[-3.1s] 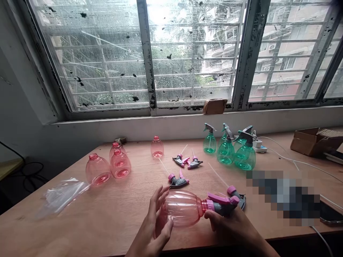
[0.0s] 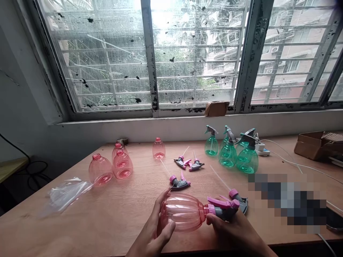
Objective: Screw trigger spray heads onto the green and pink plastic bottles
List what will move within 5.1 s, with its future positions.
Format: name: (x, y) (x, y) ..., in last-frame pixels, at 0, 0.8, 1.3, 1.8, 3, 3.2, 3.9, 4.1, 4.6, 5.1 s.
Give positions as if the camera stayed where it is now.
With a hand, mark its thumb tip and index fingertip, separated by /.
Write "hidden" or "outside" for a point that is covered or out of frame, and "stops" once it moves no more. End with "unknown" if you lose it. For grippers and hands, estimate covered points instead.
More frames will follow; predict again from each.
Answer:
left hand: (173, 218)/(170, 190) (169, 213)/(170, 191) (171, 211)/(172, 191) (167, 208)/(169, 190) (169, 207)/(169, 190) (167, 203)/(169, 192) (170, 214)/(169, 195) (171, 216)/(170, 196) (172, 219)/(168, 189) (169, 210)/(170, 192)

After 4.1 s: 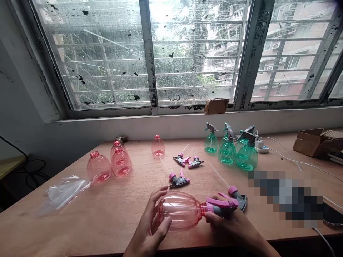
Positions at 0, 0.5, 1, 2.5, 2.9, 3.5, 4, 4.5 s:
left hand: (169, 213)/(168, 193) (171, 217)/(166, 186) (168, 208)/(168, 190) (166, 202)/(168, 189) (164, 203)/(163, 185) (164, 201)/(165, 185) (163, 204)/(165, 188) (168, 211)/(166, 185)
right hand: (203, 213)/(209, 217) (203, 211)/(209, 213) (203, 210)/(209, 214) (203, 211)/(203, 214) stops

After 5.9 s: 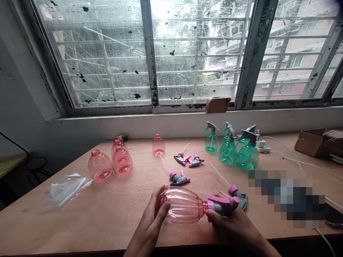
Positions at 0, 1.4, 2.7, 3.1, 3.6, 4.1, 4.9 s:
pink and gray trigger spray head: (223, 204) (223, 201) (224, 202) (223, 202) (223, 204) (230, 218) (222, 211)
left hand: (166, 199)/(166, 187) (178, 224)/(171, 190) (169, 205)/(168, 186) (174, 217)/(175, 195) (170, 207)/(168, 186) (161, 223)/(165, 185) (163, 216)/(161, 183)
right hand: (204, 210)/(211, 218) (205, 206)/(211, 222) (206, 208)/(211, 223) (205, 207)/(211, 224) (205, 210)/(207, 223) (210, 224)/(205, 208) (209, 215)/(203, 205)

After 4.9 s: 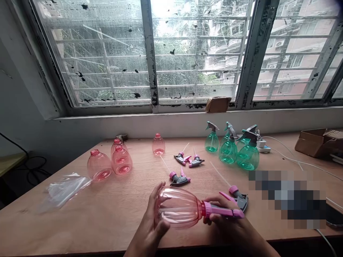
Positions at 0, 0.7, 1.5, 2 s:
pink plastic bottle: (178, 208) (179, 213) (176, 215) (179, 215)
pink and gray trigger spray head: (222, 212) (223, 214) (219, 206) (218, 200)
left hand: (163, 218)/(161, 183) (168, 206)/(167, 189) (171, 216)/(164, 192) (179, 236)/(164, 193)
right hand: (210, 216)/(203, 206) (211, 219)/(205, 214) (218, 197)/(204, 204) (216, 186)/(205, 197)

